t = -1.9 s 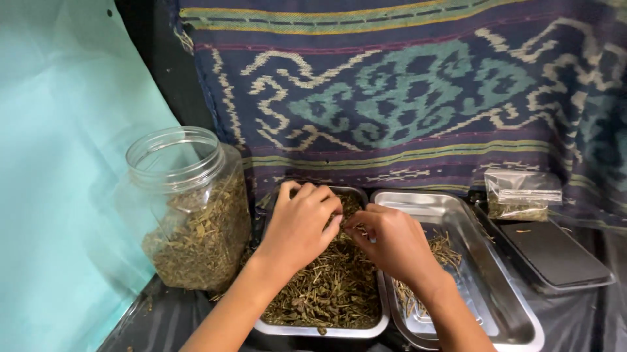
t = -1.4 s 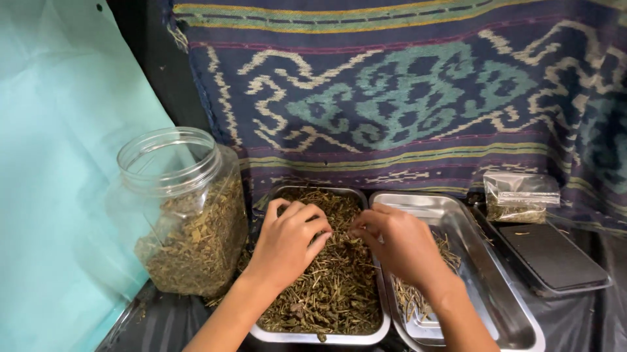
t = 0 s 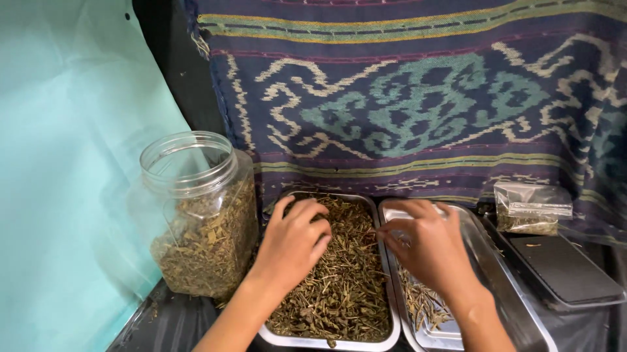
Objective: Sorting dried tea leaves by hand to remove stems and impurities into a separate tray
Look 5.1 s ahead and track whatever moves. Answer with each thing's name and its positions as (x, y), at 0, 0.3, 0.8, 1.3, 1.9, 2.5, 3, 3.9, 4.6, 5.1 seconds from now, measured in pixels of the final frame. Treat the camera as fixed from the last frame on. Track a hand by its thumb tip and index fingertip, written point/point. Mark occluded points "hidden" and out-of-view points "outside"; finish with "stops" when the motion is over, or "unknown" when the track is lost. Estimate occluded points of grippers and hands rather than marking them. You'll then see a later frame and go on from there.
left hand: (330, 237)/(330, 235) (318, 233)/(315, 232) (329, 248)/(327, 239) (331, 246)/(329, 243) (311, 183)/(305, 177) (219, 146)/(222, 147) (333, 254)/(329, 246) (331, 259)/(331, 255) (335, 256)/(330, 252) (340, 242)/(335, 245)
right hand: (381, 238)/(379, 231) (424, 241)/(421, 237) (394, 240)/(394, 238) (383, 246)/(382, 242) (366, 254)/(363, 248) (364, 256)/(361, 250) (363, 256)/(362, 249) (363, 258)/(360, 251) stops

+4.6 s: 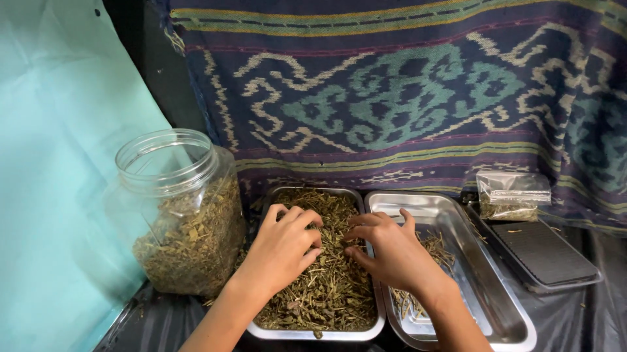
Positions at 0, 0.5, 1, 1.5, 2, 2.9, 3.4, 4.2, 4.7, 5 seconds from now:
small dried tea leaf: hidden (329, 237) (311, 214) hidden hidden hidden hidden hidden hidden hidden
thin tea stem: hidden hidden hidden hidden hidden hidden hidden (346, 232) (366, 224) hidden
left hand: (320, 250)/(315, 247) (323, 236)/(318, 239) (306, 217)/(303, 216) (155, 143)/(155, 146) (313, 210)/(312, 210) (326, 246)/(322, 246) (324, 246)/(323, 246) (327, 209)/(329, 206) (308, 247)/(302, 251) (304, 257)/(301, 257)
right hand: (346, 251)/(344, 244) (347, 254)/(349, 245) (352, 251)/(348, 246) (346, 256)/(344, 246) (350, 252)/(348, 246) (351, 253)/(346, 247) (350, 245)/(348, 239) (356, 238)/(355, 237) (377, 229)/(375, 229) (390, 233)/(390, 232)

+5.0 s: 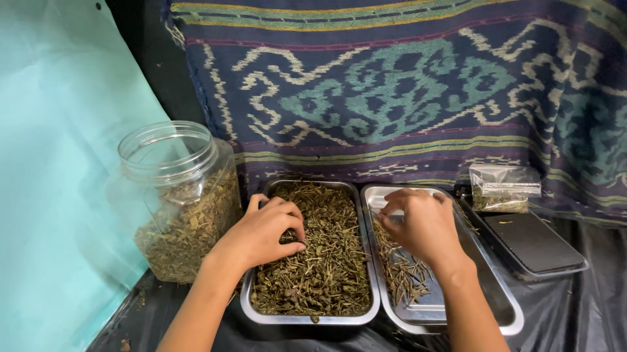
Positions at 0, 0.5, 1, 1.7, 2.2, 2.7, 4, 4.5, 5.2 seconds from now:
left hand: (301, 245)/(298, 245) (312, 232)/(307, 232) (328, 231)/(324, 223) (256, 149)/(255, 144) (206, 142)/(209, 136) (323, 205)/(320, 207) (315, 244)/(312, 240) (194, 116)/(195, 121) (308, 219)/(315, 217)
right hand: (384, 222)/(384, 221) (360, 220)/(359, 219) (340, 231)/(342, 227) (337, 228)/(337, 225) (334, 229)/(337, 225) (347, 225)/(350, 223) (340, 240)/(340, 236) (340, 241)/(340, 233) (334, 250)/(335, 241)

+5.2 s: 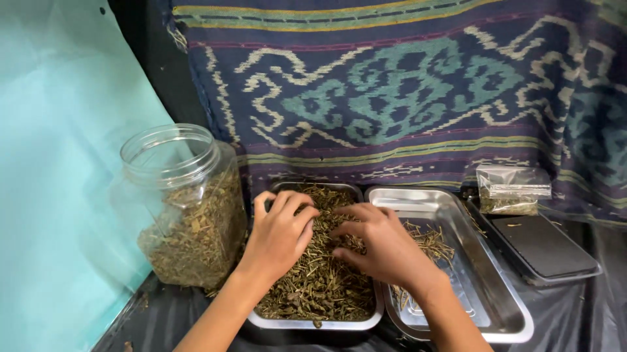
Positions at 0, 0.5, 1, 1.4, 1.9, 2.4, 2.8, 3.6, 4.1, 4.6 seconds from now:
left hand: (309, 220)/(315, 218) (308, 222)/(312, 217) (324, 233)/(324, 222) (325, 236)/(325, 228) (324, 236)/(324, 229) (306, 222)/(305, 223) (310, 222)/(308, 224) (329, 239)/(327, 226) (324, 230)/(324, 225) (314, 224)/(312, 226)
right hand: (335, 251)/(337, 242) (323, 262)/(324, 257) (340, 234)/(338, 231) (334, 232)/(335, 229) (331, 232)/(335, 229) (389, 221)/(388, 214) (337, 258)/(332, 241) (334, 236)/(335, 233) (334, 231)/(333, 226) (393, 213)/(393, 215)

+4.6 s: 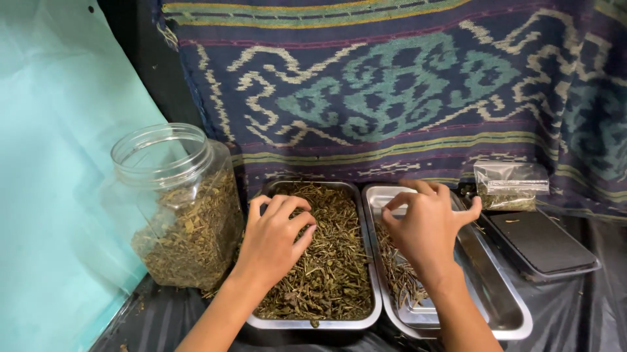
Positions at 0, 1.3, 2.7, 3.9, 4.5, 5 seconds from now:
thin tea stem: hidden hidden (336, 227) (334, 230) (350, 220) hidden
left hand: (313, 224)/(311, 226) (327, 239)/(325, 223) (324, 239)/(324, 229) (325, 238)/(324, 234) (318, 232)/(319, 225) (309, 226)/(309, 227)
right hand: (392, 212)/(393, 214) (335, 237)/(336, 233) (342, 232)/(340, 220) (342, 231)/(344, 230) (353, 224)/(351, 222) (362, 236)/(360, 231)

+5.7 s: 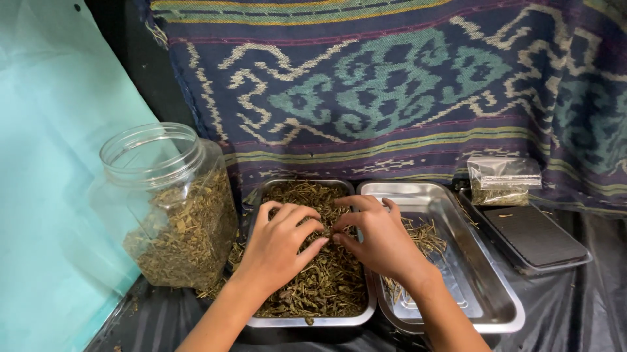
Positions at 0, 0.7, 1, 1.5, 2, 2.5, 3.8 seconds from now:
left hand: (326, 241)/(322, 228) (319, 230)/(315, 232) (316, 226)/(314, 229) (317, 228)/(317, 229) (309, 227)/(309, 227) (312, 229)/(310, 231) (314, 230)/(312, 231)
right hand: (336, 238)/(335, 235) (337, 227)/(333, 226) (338, 220)/(337, 218) (340, 231)/(336, 219) (371, 219)/(373, 219) (342, 245)/(339, 236) (368, 228)/(366, 227)

